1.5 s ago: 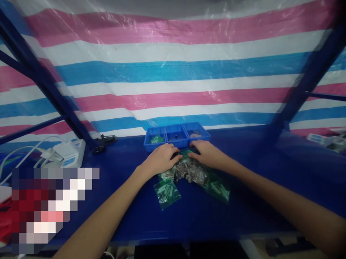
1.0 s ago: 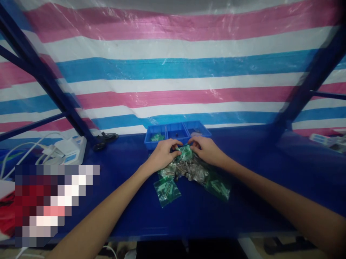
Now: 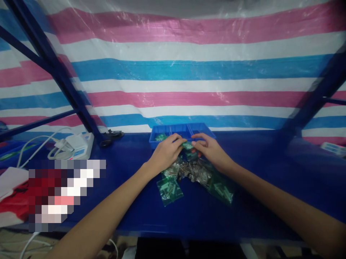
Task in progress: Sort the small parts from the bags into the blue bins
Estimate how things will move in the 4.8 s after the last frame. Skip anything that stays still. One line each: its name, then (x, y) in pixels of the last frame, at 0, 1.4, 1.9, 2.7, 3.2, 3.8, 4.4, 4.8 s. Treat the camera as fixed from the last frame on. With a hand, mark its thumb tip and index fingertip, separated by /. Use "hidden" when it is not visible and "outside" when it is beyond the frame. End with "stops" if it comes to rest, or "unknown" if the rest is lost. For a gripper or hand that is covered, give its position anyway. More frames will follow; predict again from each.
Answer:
small green bag of parts: (187, 145) (181, 140) (186, 142) (187, 140) (188, 145) (180, 137) (164, 138) (161, 137)
left hand: (182, 146)/(188, 141) (186, 142)/(183, 133) (180, 149)/(189, 136) (183, 146)/(185, 129) (181, 148)/(186, 136) (179, 137)/(180, 132) (170, 136)/(172, 130) (182, 150)/(184, 148)
right hand: (191, 142)/(190, 141) (191, 142)/(189, 146) (192, 142)/(193, 139) (194, 141)/(194, 143) (189, 139)/(192, 145) (187, 141)/(185, 139) (195, 151)/(192, 152) (194, 152)/(195, 150)

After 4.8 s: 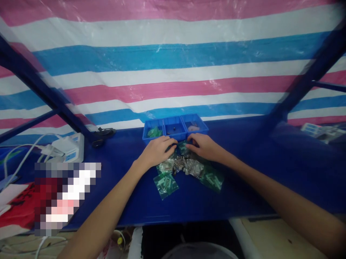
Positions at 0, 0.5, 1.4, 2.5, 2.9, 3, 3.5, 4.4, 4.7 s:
small clear bag of parts: hidden (186, 147) (181, 142) (181, 142) (182, 140) (183, 139) (181, 137) (196, 129) (196, 129)
left hand: (175, 146)/(178, 143) (178, 147)/(181, 143) (178, 145)/(179, 144) (178, 143)/(181, 141) (182, 149)/(184, 137) (183, 150)/(183, 138) (179, 142)/(179, 136) (178, 149)/(180, 145) (179, 148)/(183, 140)
right hand: (187, 146)/(188, 144) (188, 152)/(190, 150) (188, 142)/(183, 138) (187, 145)/(181, 142) (186, 141)/(186, 145) (186, 141)/(186, 146) (186, 139)/(185, 140) (187, 150)/(184, 144) (187, 145)/(183, 142)

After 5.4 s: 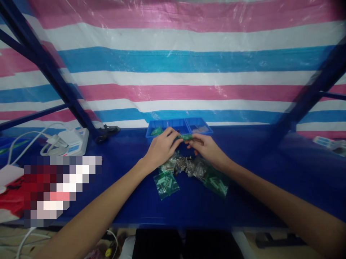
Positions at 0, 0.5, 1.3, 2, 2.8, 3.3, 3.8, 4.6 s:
small green bag of parts: (186, 137) (187, 138) (183, 136) (160, 133) (156, 132) stops
small dark metal part: hidden hidden hidden (189, 155) (186, 146) stops
left hand: (181, 140)/(181, 137) (185, 146)/(187, 136) (182, 140)/(184, 134) (162, 132)/(164, 131) (184, 151)/(185, 151) (184, 150)/(184, 149) (184, 148)/(183, 147) (184, 146)/(182, 145)
right hand: (188, 141)/(187, 142) (189, 138)/(192, 147) (193, 134)/(188, 131) (189, 153)/(191, 156) (189, 142)/(187, 146) (189, 142)/(185, 143) (188, 145)/(183, 143) (187, 146)/(182, 145)

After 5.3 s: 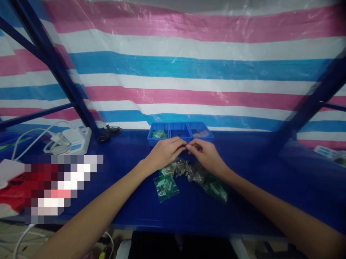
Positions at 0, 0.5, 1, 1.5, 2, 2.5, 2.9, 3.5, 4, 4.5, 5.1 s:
small dark metal part: (187, 145) (188, 146) (188, 146) (187, 144) (188, 145) (187, 146) (182, 127) (185, 134) hidden hidden hidden
small clear bag of parts: hidden hidden hidden hidden hidden hidden hidden (172, 155) (175, 148) (186, 144) (186, 145)
left hand: (185, 148)/(187, 146) (186, 149)/(187, 146) (186, 147)/(186, 147) (185, 144)/(190, 142) (187, 147)/(189, 145) (187, 149)/(184, 149) (174, 140)/(177, 137) (172, 153)/(172, 154) (175, 141)/(182, 140) (183, 146)/(189, 142) (181, 146)/(187, 141)
right hand: (187, 146)/(187, 150) (187, 145)/(186, 151) (188, 148)/(188, 154) (188, 147)/(190, 155) (188, 144)/(186, 150) (189, 144)/(189, 148) (184, 130)/(180, 129) (182, 157)/(181, 157) (183, 154)/(181, 151) (188, 144)/(188, 147) (188, 143)/(188, 145)

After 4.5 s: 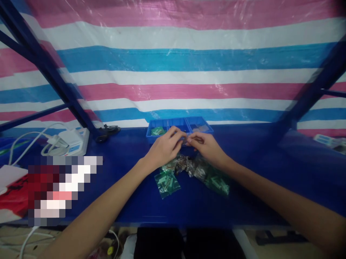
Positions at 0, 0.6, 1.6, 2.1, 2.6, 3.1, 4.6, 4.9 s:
small clear bag of parts: (185, 140) (185, 141) (187, 138) (184, 137) (185, 138) (189, 134) (199, 128) (199, 128)
left hand: (182, 141)/(188, 138) (180, 142)/(186, 136) (185, 147)/(186, 137) (182, 141)/(183, 138) (181, 142)/(184, 136) (182, 140)/(182, 137) (169, 147)/(169, 143) (168, 148)/(166, 143)
right hand: (187, 140)/(187, 142) (187, 139)/(187, 141) (188, 138)/(189, 142) (187, 139)/(185, 141) (190, 139)/(187, 135) (195, 130)/(194, 131) (184, 151)/(186, 155) (184, 152)/(186, 156)

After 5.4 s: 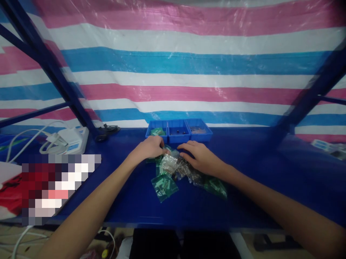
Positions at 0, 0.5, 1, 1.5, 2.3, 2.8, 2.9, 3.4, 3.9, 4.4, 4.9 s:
small green bag of parts: (170, 150) (178, 140) (185, 137) (185, 139) (185, 135) (183, 135) (183, 136) (185, 138) (182, 136) (165, 132) (162, 131)
left hand: (169, 153)/(163, 149) (176, 138)/(173, 137) (180, 143)/(184, 130) (182, 146)/(183, 132) (181, 143)/(178, 131) (179, 139)/(183, 131) (179, 139)/(183, 129) (182, 147)/(189, 131) (180, 144)/(184, 130) (167, 130)/(170, 125) (158, 132)/(161, 131)
right hand: (181, 154)/(178, 151) (183, 148)/(182, 142) (189, 138)/(189, 138) (191, 137)/(189, 137) (194, 137)/(189, 127) (190, 138)/(189, 137) (189, 139)/(189, 140) (186, 140)/(191, 147) (189, 139)/(186, 135) (187, 142)/(183, 135) (184, 155)/(181, 158)

